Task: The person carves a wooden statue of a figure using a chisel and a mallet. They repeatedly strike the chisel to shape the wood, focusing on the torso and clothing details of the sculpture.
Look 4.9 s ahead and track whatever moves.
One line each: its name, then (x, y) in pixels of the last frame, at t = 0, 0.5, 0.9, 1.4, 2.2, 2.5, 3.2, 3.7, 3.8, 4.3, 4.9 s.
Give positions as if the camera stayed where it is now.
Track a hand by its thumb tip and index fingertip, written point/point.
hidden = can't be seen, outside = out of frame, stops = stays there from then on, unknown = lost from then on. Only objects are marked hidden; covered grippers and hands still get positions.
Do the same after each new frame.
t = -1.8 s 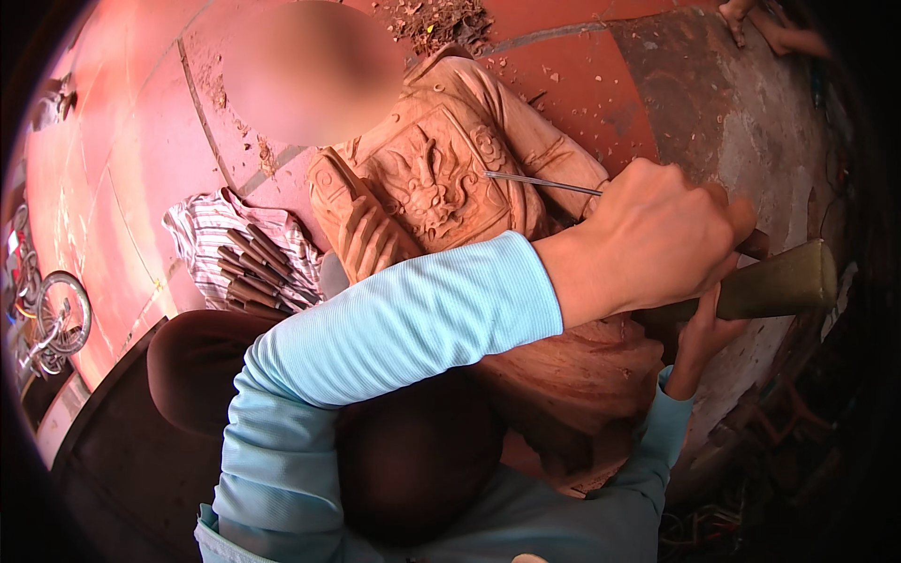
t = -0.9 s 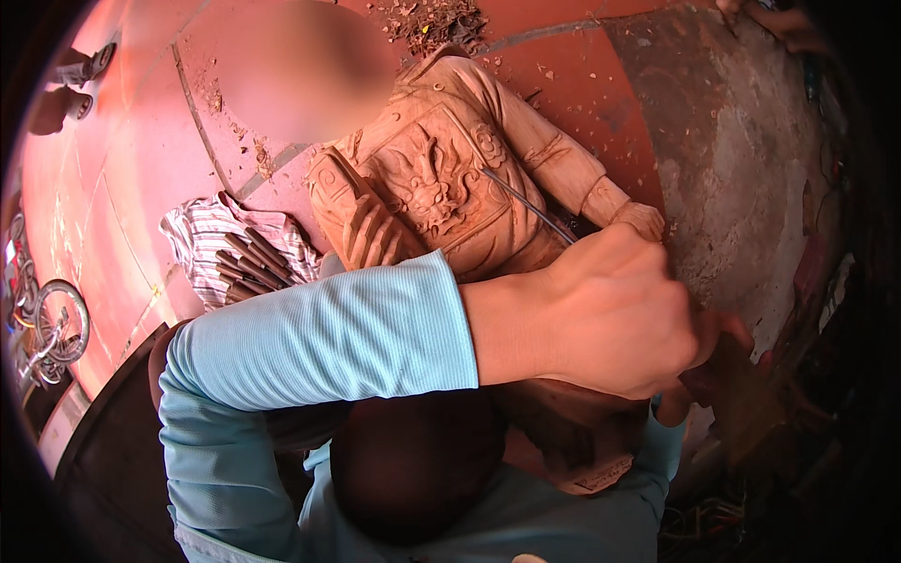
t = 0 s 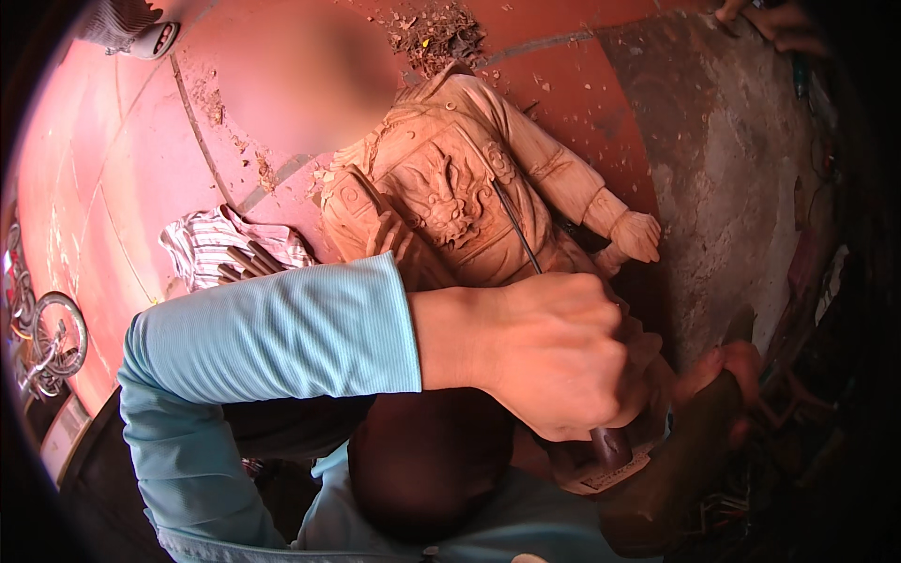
thin steel chisel with wooden handle: (539, 272) (505, 273) (509, 283) (626, 256) (602, 215) (600, 209) (608, 227) (602, 253) (601, 257) (583, 281) (568, 305)
long green mallet: (690, 443) (659, 460) (643, 440) (742, 270) (712, 242) (712, 239) (716, 265) (726, 307) (726, 324) (717, 389) (697, 451)
left hand: (582, 406)/(594, 381) (509, 425)/(499, 398) (478, 415)/(470, 397) (696, 318)/(717, 292) (696, 243)/(693, 224) (682, 227)/(693, 205) (683, 262)/(695, 241) (683, 311)/(699, 283) (681, 321)/(700, 291) (651, 370)/(677, 340) (609, 416)/(625, 400)
right hand: (722, 348)/(742, 440) (712, 374)/(674, 495) (686, 377)/(631, 474) (693, 273)/(713, 260) (671, 239)/(684, 225) (677, 236)/(683, 232) (672, 259)/(684, 247) (677, 278)/(696, 274) (683, 283)/(701, 283) (712, 329)/(742, 323) (713, 371)/(740, 447)

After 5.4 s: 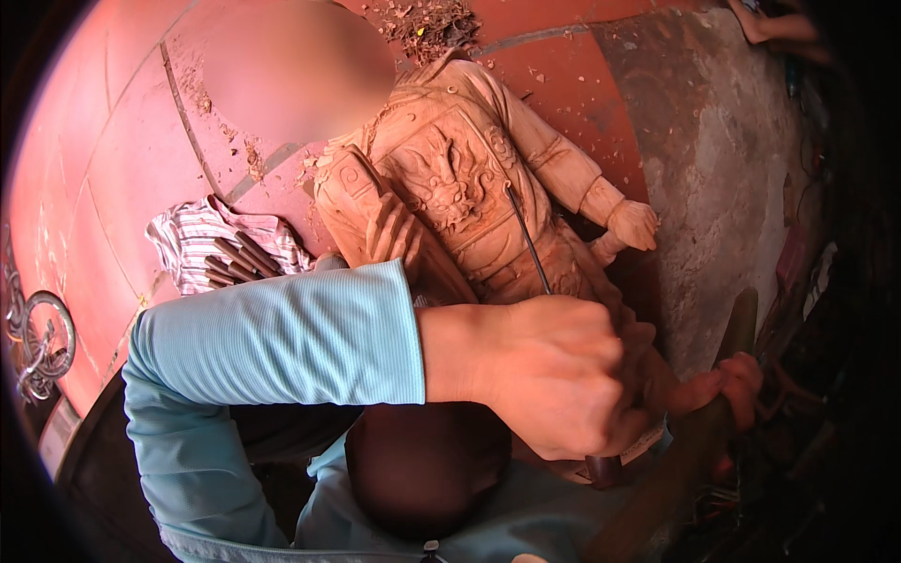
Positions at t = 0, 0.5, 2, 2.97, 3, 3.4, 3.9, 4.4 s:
thin steel chisel with wooden handle: (548, 291) (511, 286) (603, 217) (595, 234) (594, 234) (586, 256) (566, 277) (548, 286)
long green mallet: (690, 450) (676, 443) (722, 254) (718, 298) (718, 299) (717, 367) (691, 397) (679, 427)
left hand: (581, 421)/(583, 405) (535, 441)/(526, 404) (689, 269)/(700, 234) (684, 301)/(694, 267) (684, 305)/(695, 270) (660, 355)/(692, 314) (639, 371)/(660, 346) (585, 407)/(595, 388)
right hand: (722, 370)/(719, 482) (711, 355)/(686, 482) (666, 246)/(681, 232) (672, 276)/(706, 261) (670, 279)/(707, 263) (677, 301)/(725, 311) (694, 328)/(736, 376) (709, 354)/(731, 438)

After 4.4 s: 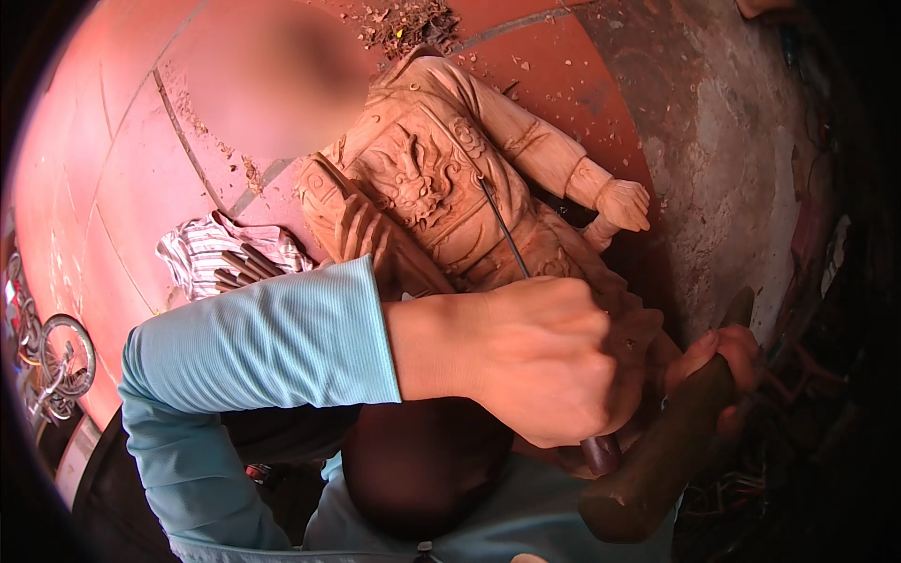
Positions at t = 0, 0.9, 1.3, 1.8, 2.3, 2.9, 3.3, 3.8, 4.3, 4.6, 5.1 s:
thin steel chisel with wooden handle: (528, 276) (580, 292) (605, 214) (585, 205) (585, 197) (581, 190) (581, 180) (578, 170) (572, 154) (566, 146) (538, 131)
long green mallet: (683, 422) (682, 451) (709, 331) (679, 331) (700, 319) (703, 305) (713, 283) (727, 254) (745, 223) (766, 198) (759, 136)
left hand: (574, 402)/(584, 382) (626, 428)/(628, 404) (704, 293)/(694, 254) (708, 260)/(673, 225) (713, 242)/(681, 212) (709, 229)/(678, 203) (714, 211)/(684, 184) (712, 186)/(687, 162) (713, 152)/(694, 124) (710, 114)/(689, 89) (677, 54)/outside
right hand: (716, 340)/(737, 435) (704, 357)/(744, 430) (684, 339)/(699, 308) (654, 340)/(673, 309) (668, 335)/(688, 303) (672, 317)/(697, 285) (685, 294)/(706, 266) (698, 268)/(723, 234) (716, 234)/(732, 206) (733, 210)/(749, 170) (734, 165)/(751, 102)

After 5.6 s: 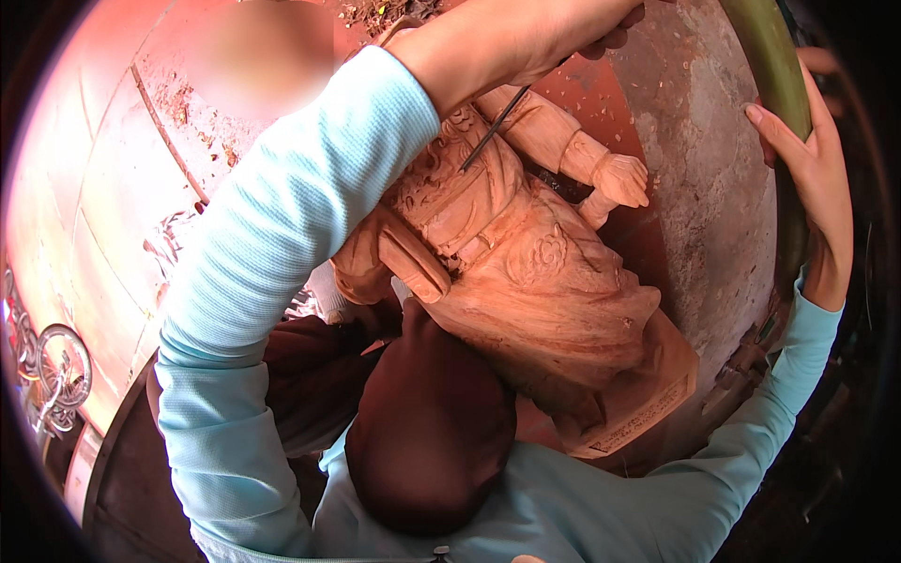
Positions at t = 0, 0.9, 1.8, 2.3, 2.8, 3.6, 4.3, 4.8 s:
thin steel chisel with wooden handle: (524, 90) (480, 95) (446, 58) (584, 207) (574, 197) (575, 175) (575, 147) (561, 121)
long green mallet: (788, 106) (802, 83) (747, 219) (716, 265) (690, 309) (691, 296) (732, 257) (766, 194)
left hand: outside/(663, 8) outside outside (685, 290)/(677, 253) (697, 272)/(671, 231) (684, 219)/(676, 193) (706, 168)/(701, 138) (713, 106)/(699, 71)
right hand: (749, 110)/(757, 45) (738, 45)/outside unknown

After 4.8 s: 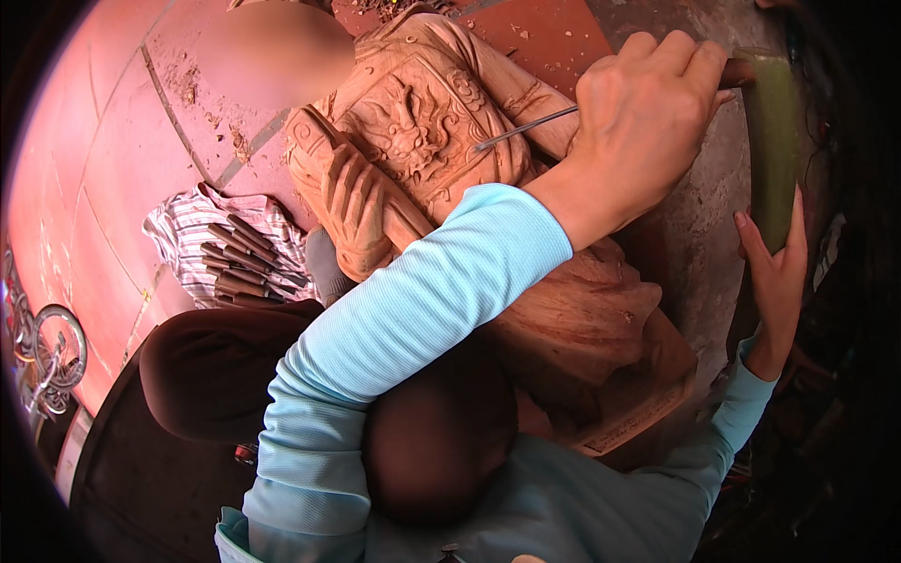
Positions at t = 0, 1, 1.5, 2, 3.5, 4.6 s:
thin steel chisel with wooden handle: (576, 108) (530, 91) (507, 87) (495, 77) (596, 171) (585, 117)
long green mallet: (773, 197) (795, 99) (790, 44) (795, 92) (704, 287) (783, 198)
left hand: (724, 102)/(711, 67) outside/(678, 3) outside outside (704, 229)/(686, 199) (730, 113)/(716, 79)
right hand: (749, 208)/(771, 168) (764, 104)/(778, 44) (747, 61)/outside (689, 1)/outside (680, 294)/(699, 268) (751, 195)/(771, 156)

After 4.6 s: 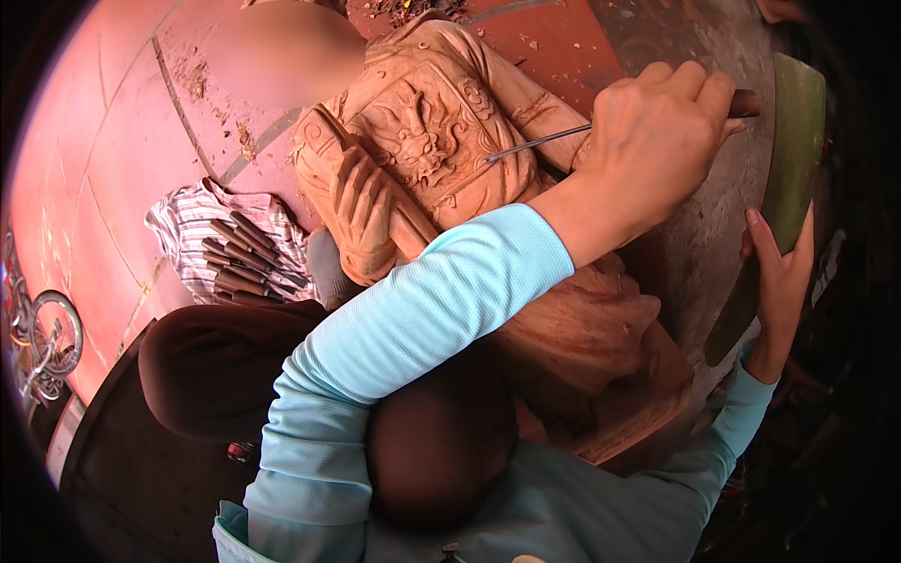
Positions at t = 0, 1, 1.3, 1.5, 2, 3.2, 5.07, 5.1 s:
thin steel chisel with wooden handle: (590, 127) (577, 122) (590, 227) (586, 228) (572, 232) (570, 191) (578, 224) (578, 224)
long green mallet: (783, 211) (796, 116) (764, 258) (721, 297) (732, 366) (724, 337) (727, 363) (727, 365)
left hand: (732, 126)/(719, 92) (689, 48)/(666, 14) (694, 336)/(693, 284) (681, 343)/(677, 297) (683, 370)/(667, 313) (715, 281)/(713, 233) (694, 338)/(699, 289) (693, 339)/(699, 290)
right hand: (751, 208)/(772, 169) (749, 106)/(763, 55) (723, 273)/(750, 240) (677, 329)/(720, 287) (684, 369)/(724, 349) (684, 341)/(724, 325) (690, 356)/(731, 333) (689, 357)/(730, 334)

